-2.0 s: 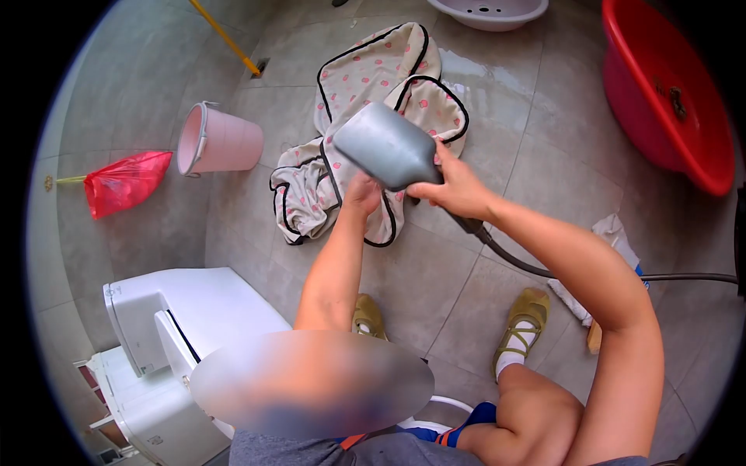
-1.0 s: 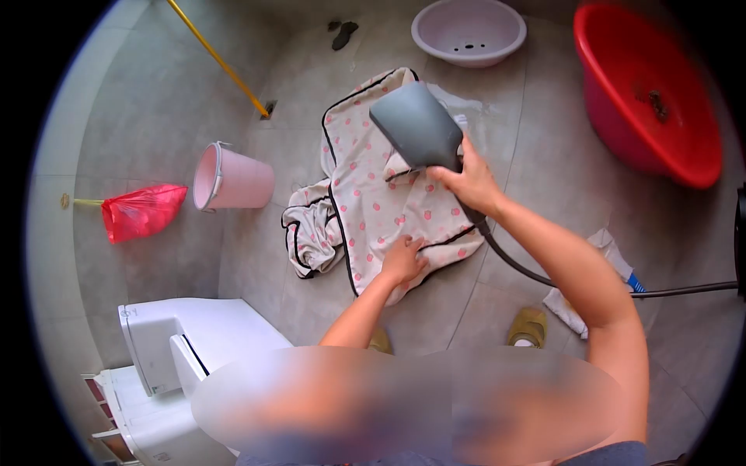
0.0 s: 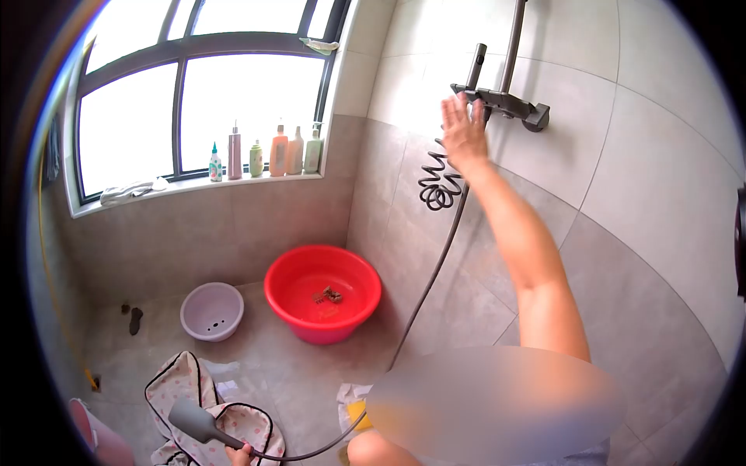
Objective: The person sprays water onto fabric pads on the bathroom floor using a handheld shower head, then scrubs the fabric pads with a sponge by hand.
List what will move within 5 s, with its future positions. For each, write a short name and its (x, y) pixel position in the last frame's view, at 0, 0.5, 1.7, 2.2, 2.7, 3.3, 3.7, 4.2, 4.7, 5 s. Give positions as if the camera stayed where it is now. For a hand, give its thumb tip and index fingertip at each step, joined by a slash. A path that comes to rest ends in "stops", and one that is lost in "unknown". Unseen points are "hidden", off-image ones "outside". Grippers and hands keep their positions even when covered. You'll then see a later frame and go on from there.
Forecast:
dark gray handheld shower head: (198, 423) (205, 434) (330, 359) (333, 349) stops
large strawberry-print fabric cover with brown underside: (212, 417) (212, 417) (212, 417) (221, 430) (217, 434) (223, 439) (223, 439) (241, 427) (227, 429) (227, 429)
yellow sponge block: (358, 414) (358, 414) (358, 414) (358, 414) (353, 407) (265, 389) outside (219, 376) (188, 443) (175, 413)
left hand: (246, 444)/(234, 436) (254, 451)/(243, 447) (303, 448)/(295, 435) outside outside/(257, 460) outside outside outside outside outside
right hand: (446, 132)/(442, 103) (478, 112)/(471, 89) (331, 377)/(339, 368) (348, 430)/(349, 412) (356, 412)/(357, 394) (275, 394)/(259, 380) outside (222, 381)/(217, 372) (202, 443)/(194, 442) (187, 420)/(179, 413)

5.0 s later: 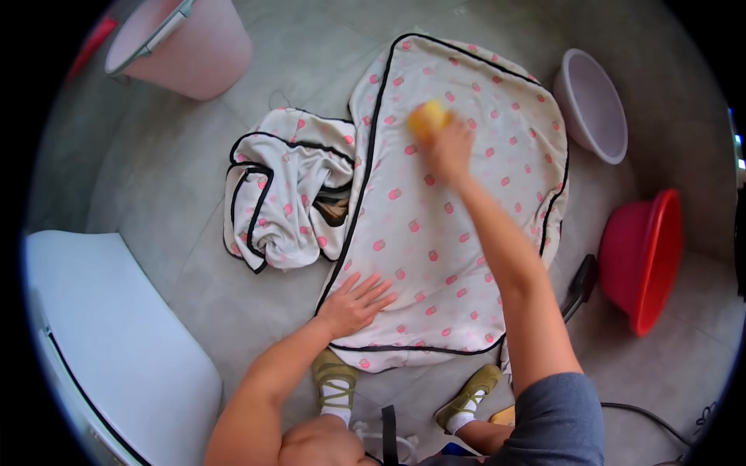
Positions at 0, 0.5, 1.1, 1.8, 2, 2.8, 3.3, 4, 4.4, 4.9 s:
large strawberry-print fabric cover with brown underside: (443, 207) (443, 207) (456, 210) (452, 227) (441, 228) (447, 231) (452, 236) (453, 239) (464, 243) (453, 258)
yellow sponge block: (429, 121) (477, 82) (498, 150) (407, 225) (373, 122) (434, 108) (533, 160) (539, 193) (487, 178) (547, 187)
left hand: (371, 315)/(395, 296) (371, 314)/(394, 296) (408, 216)/(407, 198) (396, 293)/(392, 289) (395, 291)/(390, 289) (396, 288)/(392, 289) (396, 286)/(390, 290) (403, 283)/(397, 283) (428, 165)/(417, 147) (404, 242)/(408, 238)
right hand: (424, 141)/(424, 119) (456, 96)/(462, 79) (488, 159)/(490, 138) (411, 242)/(398, 225) (383, 146)/(368, 132) (421, 134)/(420, 113) (516, 159)/(528, 147) (520, 195)/(532, 181) (470, 183)/(483, 168) (533, 180)/(549, 177)

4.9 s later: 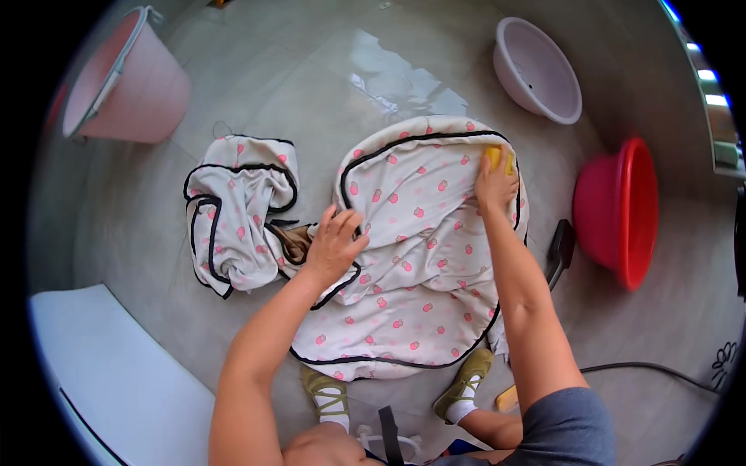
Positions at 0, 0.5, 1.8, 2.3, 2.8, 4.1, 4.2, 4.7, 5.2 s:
large strawberry-print fabric cover with brown underside: (414, 250) (407, 248) (409, 262) (411, 238) (414, 228) (407, 215) (410, 217) (382, 200) (358, 227)
yellow sponge block: (498, 160) (435, 117) (440, 148) (423, 281) (482, 147) (498, 155) (500, 144) (478, 139) (475, 51)
left hand: (356, 244)/(359, 239) (351, 239)/(354, 235) (351, 237)/(353, 228) (337, 103)/(345, 84) (384, 198)/(388, 165) (479, 318)/(487, 309) (470, 335)/(481, 330) (310, 317)/(304, 311) (316, 296)/(295, 274)
right hand: (484, 156)/(501, 149) (422, 129)/(427, 112) (429, 161)/(432, 143) (422, 292)/(411, 283) (464, 163)/(470, 147) (492, 134)/(485, 145) (504, 121)/(486, 131) (474, 112)/(470, 127) (494, 31)/(466, 33)

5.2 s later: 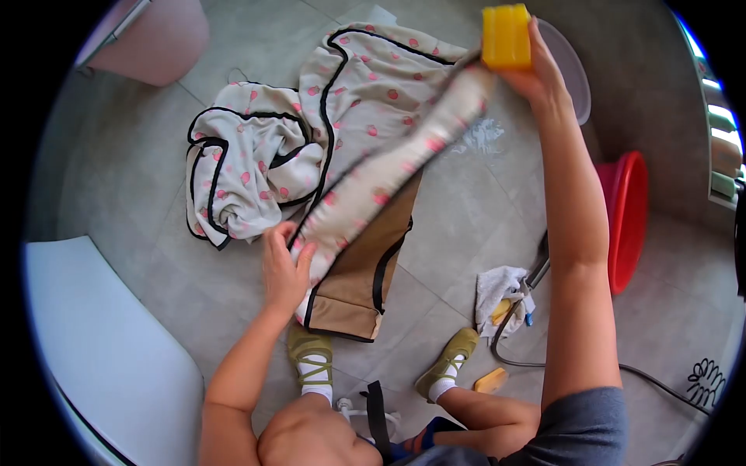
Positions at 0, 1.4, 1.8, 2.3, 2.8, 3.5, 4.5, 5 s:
large strawberry-print fabric cover with brown underside: (373, 181) (363, 163) (361, 163) (364, 170) (355, 174) (359, 177) (362, 189) (420, 185)
yellow sponge block: (506, 37) (395, 47) (335, 126) (345, 107) (369, 83) (350, 109) (418, 183) (555, 225)
left hand: (317, 251)/(297, 226) (315, 280)/(314, 282) (315, 280)/(314, 282) (314, 281)/(314, 281) (315, 281)/(314, 280) (316, 281)/(313, 280) (420, 263)/(412, 243) (390, 243)/(382, 194)
right hand: (528, 23)/(500, 20) (391, 61)/(392, 47) (344, 133)/(338, 116) (342, 135)/(340, 107) (355, 97)/(359, 76) (334, 131)/(335, 108) (433, 207)/(406, 201) (550, 235)/(548, 209)

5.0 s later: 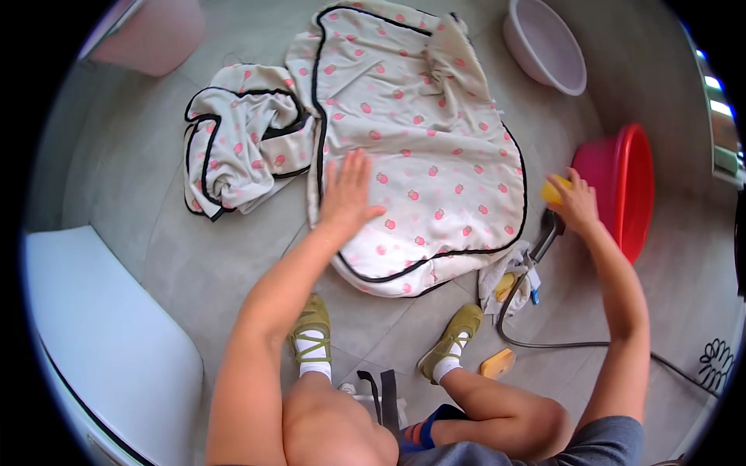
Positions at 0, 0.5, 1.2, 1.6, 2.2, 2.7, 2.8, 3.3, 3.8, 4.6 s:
yellow sponge block: (556, 191) (410, 194) (463, 222) (355, 242) (428, 197) (506, 168) (482, 165) (501, 186) (382, 231) (465, 115)
left hand: (384, 211)/(375, 161) (339, 176)/(350, 149) (341, 174)/(352, 148) (340, 175)/(351, 149) (340, 178)/(346, 149) (339, 183)/(351, 155) stops
right hand: (551, 202)/(547, 175) (408, 203)/(409, 189) (448, 228)/(455, 215) (346, 255)/(342, 245) (414, 201)/(427, 186) (482, 167)/(503, 160) (465, 164)/(488, 155) (479, 189)/(495, 175) (383, 241)/(373, 226) (449, 119)/(461, 105)

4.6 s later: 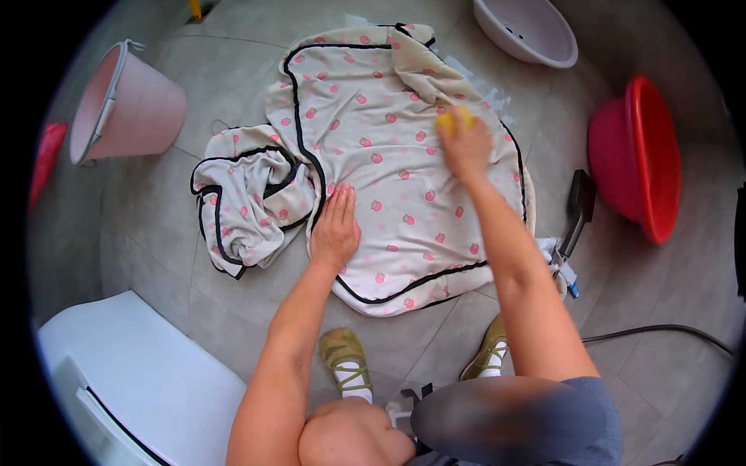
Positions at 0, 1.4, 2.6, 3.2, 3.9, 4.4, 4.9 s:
large strawberry-print fabric cover with brown underside: (402, 172) (406, 187) (404, 158) stops
yellow sponge block: (456, 122) (536, 203) (470, 160) (476, 160) (483, 162) (475, 160) (510, 241)
left hand: (349, 220)/(351, 189) (409, 318)/(412, 309) (333, 196)/(329, 161) (335, 195)/(333, 162) (335, 197)/(333, 163) (338, 195)/(334, 162) (504, 164)/(492, 146)
right hand: (440, 131)/(449, 113) (548, 201)/(527, 185) (450, 175)/(450, 156) (453, 176)/(454, 157) (465, 171)/(477, 153) (455, 178)/(457, 159) (503, 249)/(506, 224)

